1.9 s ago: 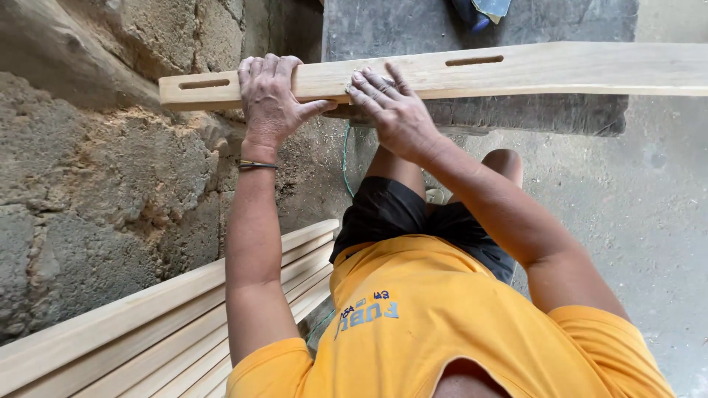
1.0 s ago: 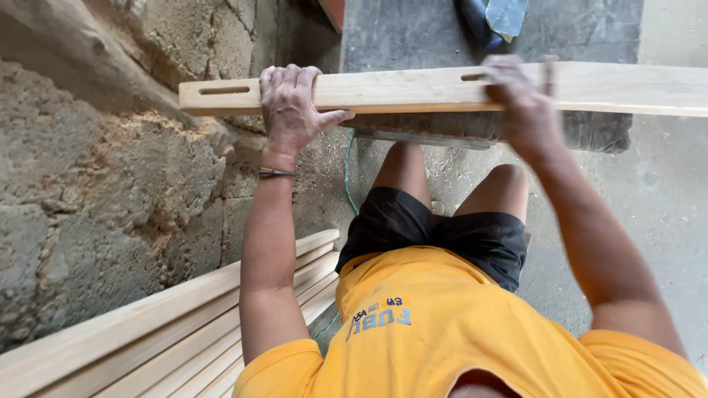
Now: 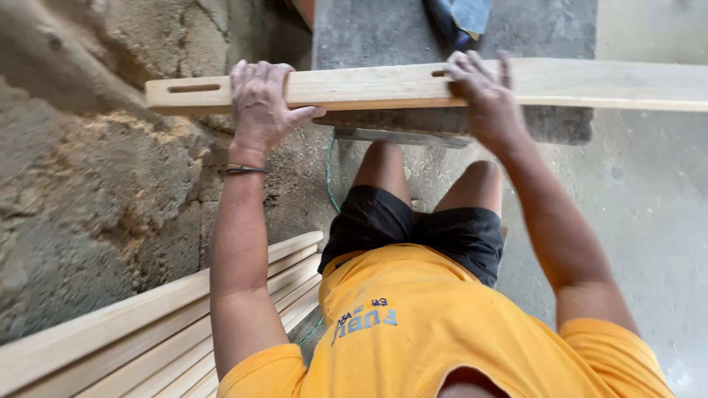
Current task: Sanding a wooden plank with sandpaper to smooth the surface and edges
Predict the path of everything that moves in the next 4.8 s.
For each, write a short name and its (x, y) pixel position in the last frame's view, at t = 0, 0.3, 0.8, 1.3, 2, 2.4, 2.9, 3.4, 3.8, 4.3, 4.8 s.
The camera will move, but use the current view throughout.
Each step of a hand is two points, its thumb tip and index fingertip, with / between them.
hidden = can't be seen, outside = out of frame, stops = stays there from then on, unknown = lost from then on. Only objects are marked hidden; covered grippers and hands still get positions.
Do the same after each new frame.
long pale wooden plank with slots: (420, 86) (392, 89) (380, 86) (344, 93) (323, 92) (357, 94) (342, 94) (369, 93) (381, 98) (403, 93) (402, 96)
small folded pale sandpaper: (461, 73) (565, 73) (292, 87) (286, 96) (181, 100) (287, 91) (129, 93) (140, 90) (420, 89) (347, 87) (274, 96)
left hand: (327, 109)/(289, 75) (204, 83)/(175, 69) (157, 79)/(132, 62) (119, 97)/(135, 74) (107, 105)/(137, 70) (136, 93)/(147, 74) (146, 90)/(150, 74) (141, 85)/(150, 68) (128, 92)/(145, 75) stops
right hand: (457, 90)/(447, 68) (562, 87)/(554, 72) (314, 105)/(270, 92) (307, 106)/(266, 94) (205, 112)/(164, 107) (306, 103)/(274, 99) (154, 110)/(124, 100) (163, 103)/(131, 97) (427, 107)/(405, 84) (363, 109)/(332, 85) (294, 115)/(260, 103)

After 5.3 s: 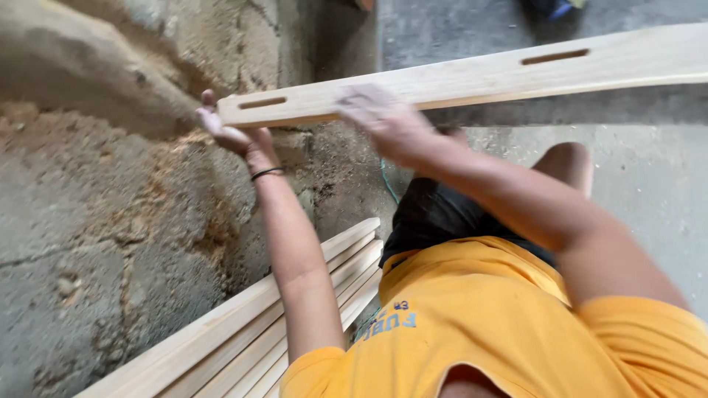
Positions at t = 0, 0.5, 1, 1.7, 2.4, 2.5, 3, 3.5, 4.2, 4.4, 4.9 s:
long pale wooden plank with slots: (470, 81) (479, 80) (515, 79) (553, 77) (497, 84) (497, 82) (520, 80) (543, 76) (589, 68) (586, 66) (582, 69)
small folded pale sandpaper: (356, 104) (636, 81) (449, 99) (397, 105) (290, 122) (282, 122) (314, 121) (618, 78) (657, 71) (544, 81) (335, 114)
left hand: (199, 114)/(208, 96) (192, 113)/(206, 96) (238, 113)/(245, 104) (287, 117)/(290, 105) (284, 112)/(285, 96) (279, 115)/(282, 97) (280, 115)/(285, 98) (281, 117)/(284, 98) (287, 111)/(290, 99) (291, 107)/(289, 97) (284, 113)/(288, 90)
right hand: (375, 117)/(338, 108) (665, 109)/(631, 74) (450, 123)/(431, 102) (405, 125)/(384, 107) (311, 138)/(289, 128) (302, 140)/(276, 128) (332, 138)/(306, 125) (632, 100)/(600, 74) (636, 94)/(624, 70) (540, 105)/(524, 88) (351, 133)/(324, 127)

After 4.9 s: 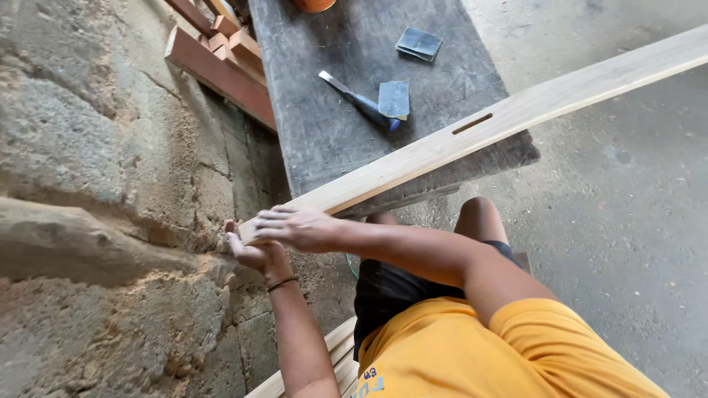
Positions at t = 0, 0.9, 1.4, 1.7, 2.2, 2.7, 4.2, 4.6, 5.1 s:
long pale wooden plank with slots: (431, 151) (417, 158) (374, 182) (381, 181) stops
small folded pale sandpaper: (265, 224) (226, 255) (219, 278) (208, 269) (237, 244) (235, 231) (233, 236) (239, 256) (229, 229)
left hand: (229, 235)/(230, 218) (209, 255)/(215, 246) (226, 279)/(208, 266) (210, 261)/(195, 257) (245, 243)/(232, 236) (239, 229)/(222, 229) (234, 234)/(219, 227) (239, 255)/(229, 244) (228, 221)/(226, 218)
right hand: (282, 236)/(259, 236) (262, 248)/(236, 251) (273, 237)/(264, 197) (280, 234)/(273, 200) stops

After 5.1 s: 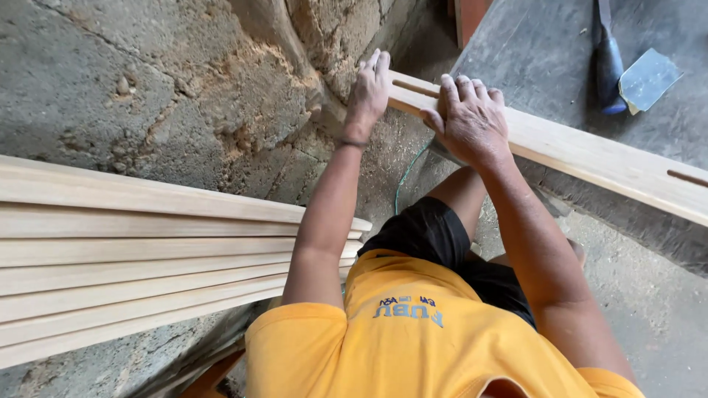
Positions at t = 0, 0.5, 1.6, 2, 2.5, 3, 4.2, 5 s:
long pale wooden plank with slots: (570, 149) (568, 148) (561, 150) (563, 146) (581, 150) (589, 153) (575, 151) (576, 153)
small folded pale sandpaper: (376, 64) (380, 83) (377, 78) (372, 67) (378, 76) (374, 90) (382, 73) (377, 78)
left hand: (385, 55)/(380, 50) (386, 75)/(373, 55) (381, 76)/(377, 63) (380, 68)/(372, 57) (381, 75)/(373, 56) (379, 87)/(371, 68) (387, 75)/(374, 54) (382, 79)/(376, 64)

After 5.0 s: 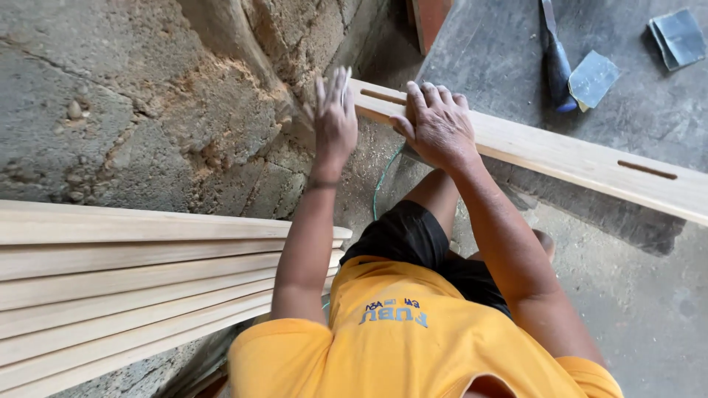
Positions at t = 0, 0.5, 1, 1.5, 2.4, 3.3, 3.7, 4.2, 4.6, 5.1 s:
small folded pale sandpaper: (345, 87) (351, 77) (346, 80) (349, 90) (322, 119) (351, 95) (342, 111) (349, 95) (352, 112) (354, 88)
left hand: (350, 88)/(343, 74) (354, 73)/(353, 67) (352, 80)/(340, 67) (355, 91)/(341, 72) (334, 125)/(320, 106) (354, 95)/(342, 79) (349, 115)/(337, 100) (354, 99)/(340, 79) (355, 115)/(346, 92) (356, 92)/(350, 72)

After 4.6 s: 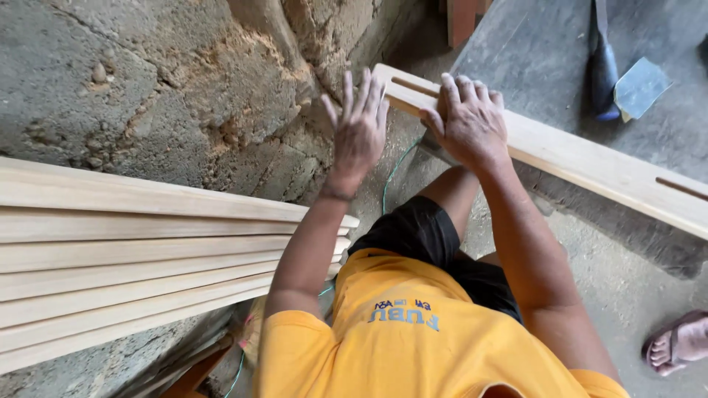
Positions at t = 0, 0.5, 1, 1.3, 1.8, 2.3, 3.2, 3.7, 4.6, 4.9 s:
long pale wooden plank with slots: (564, 154) (566, 149) (569, 147) (571, 146) (570, 145) (570, 147) (635, 169) (632, 164) (576, 147) (591, 149)
small folded pale sandpaper: (379, 94) (383, 69) (361, 52) (383, 52) (374, 57) (368, 71) (369, 73) (370, 73) (403, 104) (459, 67)
left hand: (383, 97)/(375, 72) (385, 73)/(379, 51) (360, 50)/(353, 33) (374, 45)/(390, 53) (363, 58)/(376, 50) (358, 74)/(367, 66) (363, 66)/(375, 67) (365, 73)/(375, 69) (396, 95)/(400, 84) (447, 78)/(440, 73)
right hand: (422, 110)/(446, 74) (422, 103)/(447, 71) (424, 101)/(449, 68) (424, 100)/(450, 66) (426, 103)/(448, 67) (426, 104)/(448, 69) (435, 102)/(459, 67) (435, 101)/(459, 67) (428, 99)/(451, 65) (456, 106)/(469, 65)

